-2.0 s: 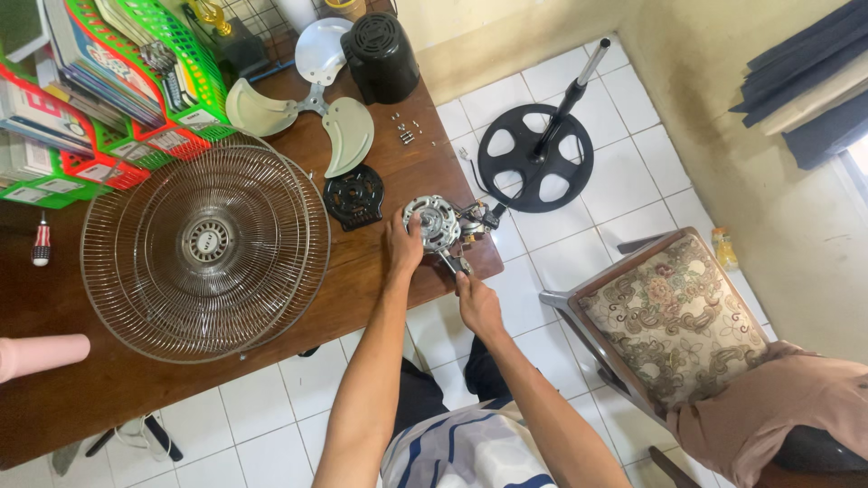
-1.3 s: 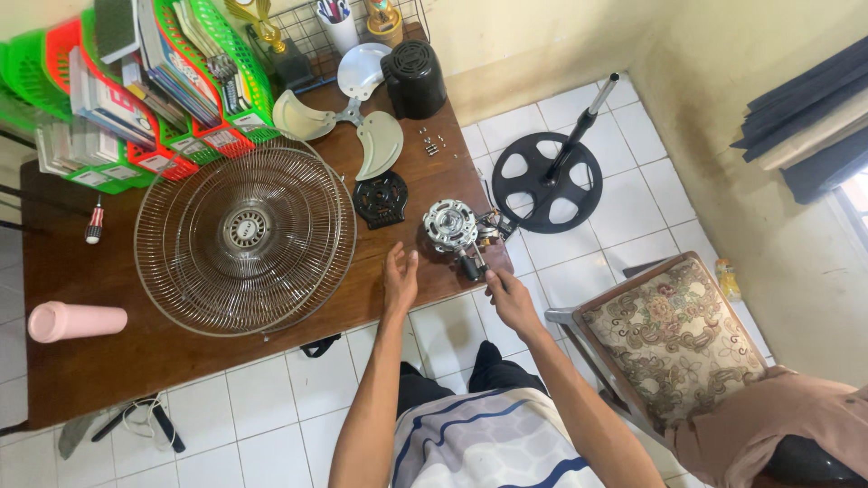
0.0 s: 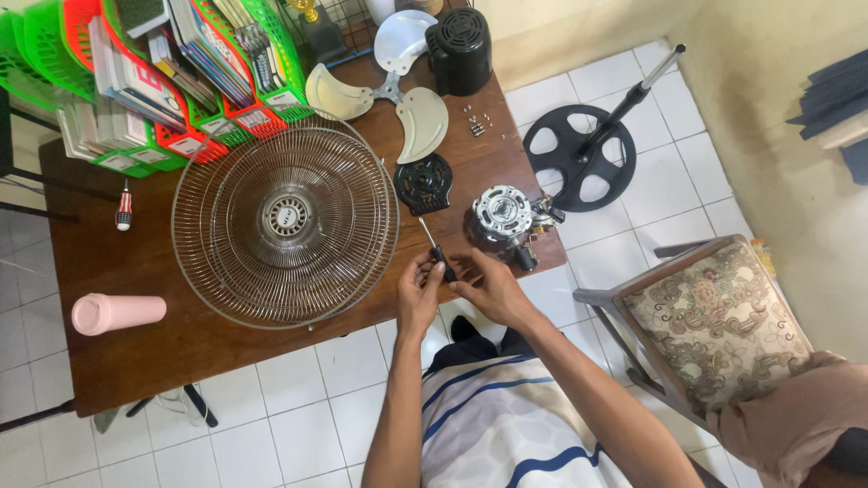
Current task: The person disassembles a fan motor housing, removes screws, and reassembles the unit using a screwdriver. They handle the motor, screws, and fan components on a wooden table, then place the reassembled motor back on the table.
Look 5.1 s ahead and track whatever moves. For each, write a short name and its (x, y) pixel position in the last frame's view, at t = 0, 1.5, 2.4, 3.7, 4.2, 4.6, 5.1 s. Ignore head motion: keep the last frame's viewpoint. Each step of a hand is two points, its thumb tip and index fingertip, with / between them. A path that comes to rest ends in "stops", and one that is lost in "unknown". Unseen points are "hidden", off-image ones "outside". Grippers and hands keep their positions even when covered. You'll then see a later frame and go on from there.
black-handled screwdriver: (438, 253) (420, 227) (423, 211) (424, 221) stops
small metal screw: hidden hidden hidden hidden (485, 141) (479, 131) (508, 165)
left hand: (442, 266)/(438, 257) (426, 237)/(415, 234) (449, 219)/(443, 207) (494, 148)/(490, 140) (490, 141)/(487, 138) (484, 131)/(481, 132) (501, 171)/(502, 169)
right hand: (453, 287)/(456, 255) (489, 232)/(489, 195) (537, 224)/(542, 201) (511, 176)/(509, 162) (507, 181)/(504, 166) (517, 153)/(517, 144) (522, 170)/(521, 157)

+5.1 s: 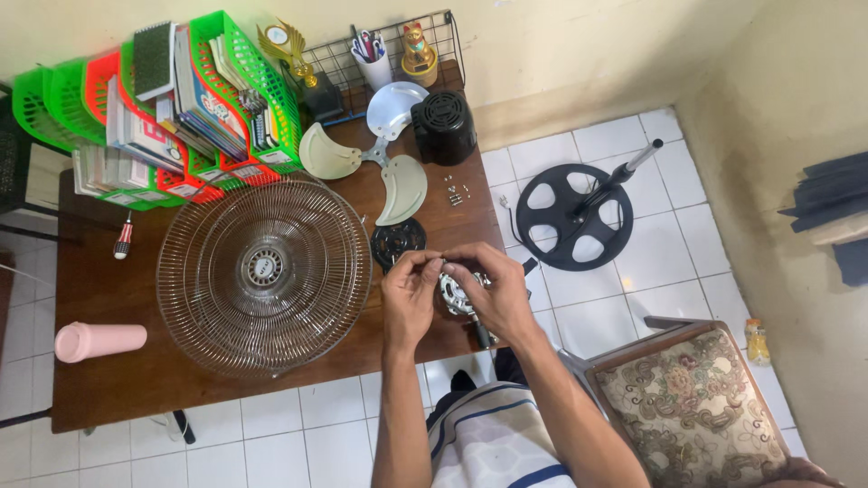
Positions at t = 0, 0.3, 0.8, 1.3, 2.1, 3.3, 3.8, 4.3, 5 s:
small metal screw: (442, 259) (431, 300) (449, 345) (461, 358) (488, 358) (487, 305) hidden hidden hidden
left hand: (437, 262)/(442, 258) (425, 303)/(430, 297) (445, 348)/(454, 343) (454, 360)/(460, 356) (481, 353)/(487, 355) (471, 304)/(440, 258) (474, 303)/(458, 265) stops
right hand: (451, 268)/(452, 255) (437, 310)/(438, 300) (462, 369)/(456, 354) (471, 381)/(467, 370) (492, 379)/(501, 371) (490, 308)/(493, 303) (484, 303)/(490, 300) stops

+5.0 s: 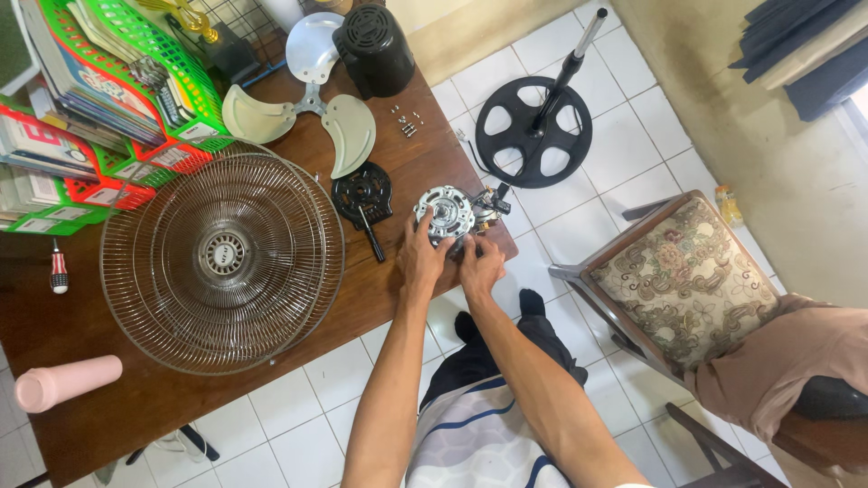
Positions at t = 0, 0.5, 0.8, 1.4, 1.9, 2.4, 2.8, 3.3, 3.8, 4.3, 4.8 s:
left hand: (453, 242)/(430, 208) (452, 240)/(429, 207) (450, 241)/(427, 207) (451, 242)/(428, 207) (450, 241)/(427, 207) (449, 241)/(428, 208) (449, 242)/(426, 209) (449, 243)/(426, 208) (446, 244)/(424, 209) (447, 244)/(425, 210) (426, 266)/(393, 244)
right hand: (466, 238)/(469, 240) (466, 236)/(470, 238) (464, 237)/(468, 238) (464, 238)/(467, 239) (463, 240)/(465, 238) (464, 238)/(465, 237) (463, 236)/(466, 238) (463, 240)/(464, 238) (460, 246)/(466, 240) (463, 242)/(465, 239) (475, 265)/(479, 238)

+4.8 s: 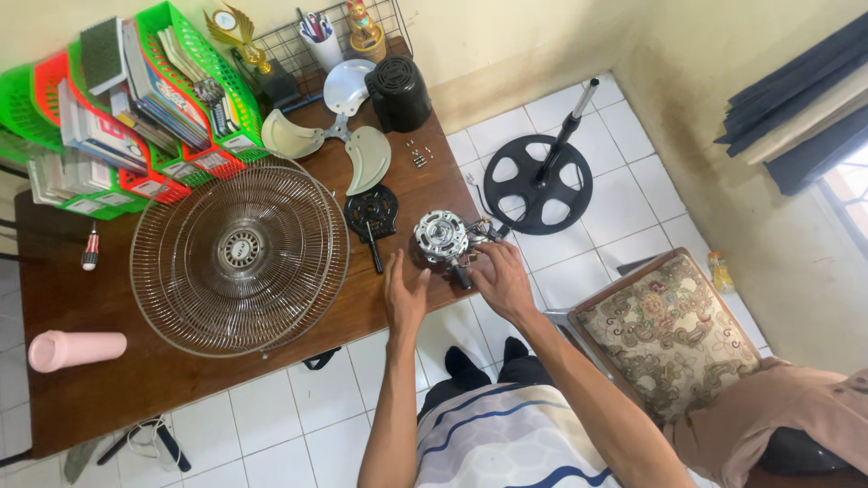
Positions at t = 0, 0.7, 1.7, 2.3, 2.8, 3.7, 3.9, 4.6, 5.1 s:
black-handled screwdriver: (374, 249) (374, 249) (374, 249) (379, 251) (372, 247) (423, 261) (461, 273) (481, 287) (484, 283)
left hand: (427, 272)/(400, 249) (406, 309)/(374, 297) (376, 278)/(371, 271) (375, 271)/(372, 261) (366, 270)/(362, 255) (419, 288)/(420, 272) (437, 270)/(433, 249) (456, 261)/(453, 216) (455, 257)/(442, 231)
right hand: (473, 273)/(479, 248) (464, 299)/(458, 264) (379, 270)/(385, 261) (385, 267)/(391, 258) (379, 271)/(382, 259) (425, 296)/(421, 268) (468, 300)/(468, 280) (481, 301)/(488, 299) (479, 294)/(485, 290)

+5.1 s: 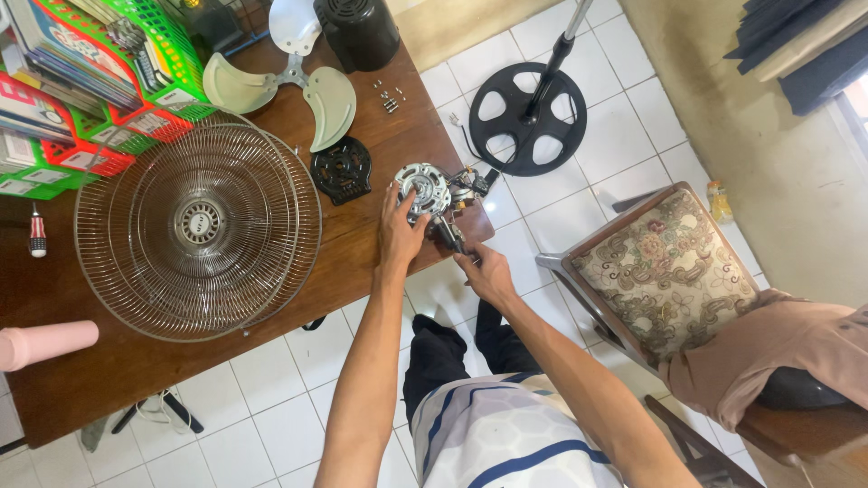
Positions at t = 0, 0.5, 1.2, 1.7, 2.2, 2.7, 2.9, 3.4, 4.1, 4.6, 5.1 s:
right hand: (456, 257)/(463, 252) (458, 256)/(464, 249) (457, 255)/(465, 254) (456, 248)/(470, 244) (467, 231)/(459, 249) (463, 232)/(459, 250) (455, 234)/(462, 243) (461, 234)/(459, 250) (465, 233)/(465, 252) (465, 232)/(461, 251) (459, 244)/(474, 246)

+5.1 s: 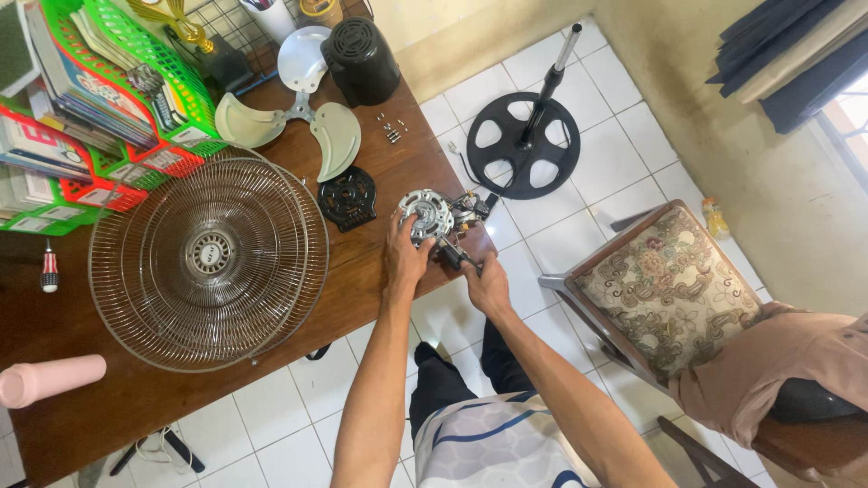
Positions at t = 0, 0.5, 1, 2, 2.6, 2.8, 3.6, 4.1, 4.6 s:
left hand: (433, 241)/(415, 216) (433, 241)/(414, 216) (433, 242)/(415, 216) (433, 242)/(414, 215) (433, 241)/(414, 215) (432, 241)/(414, 214) (431, 241)/(413, 215) (431, 224)/(401, 202) (430, 215)/(400, 189)
right hand: (464, 265)/(479, 267) (457, 266)/(474, 260) (467, 257)/(468, 273) (469, 258)/(467, 271) (463, 264)/(472, 266) (464, 261)/(466, 268) (465, 253)/(458, 274) (458, 267)/(467, 266) (456, 261)/(466, 269)

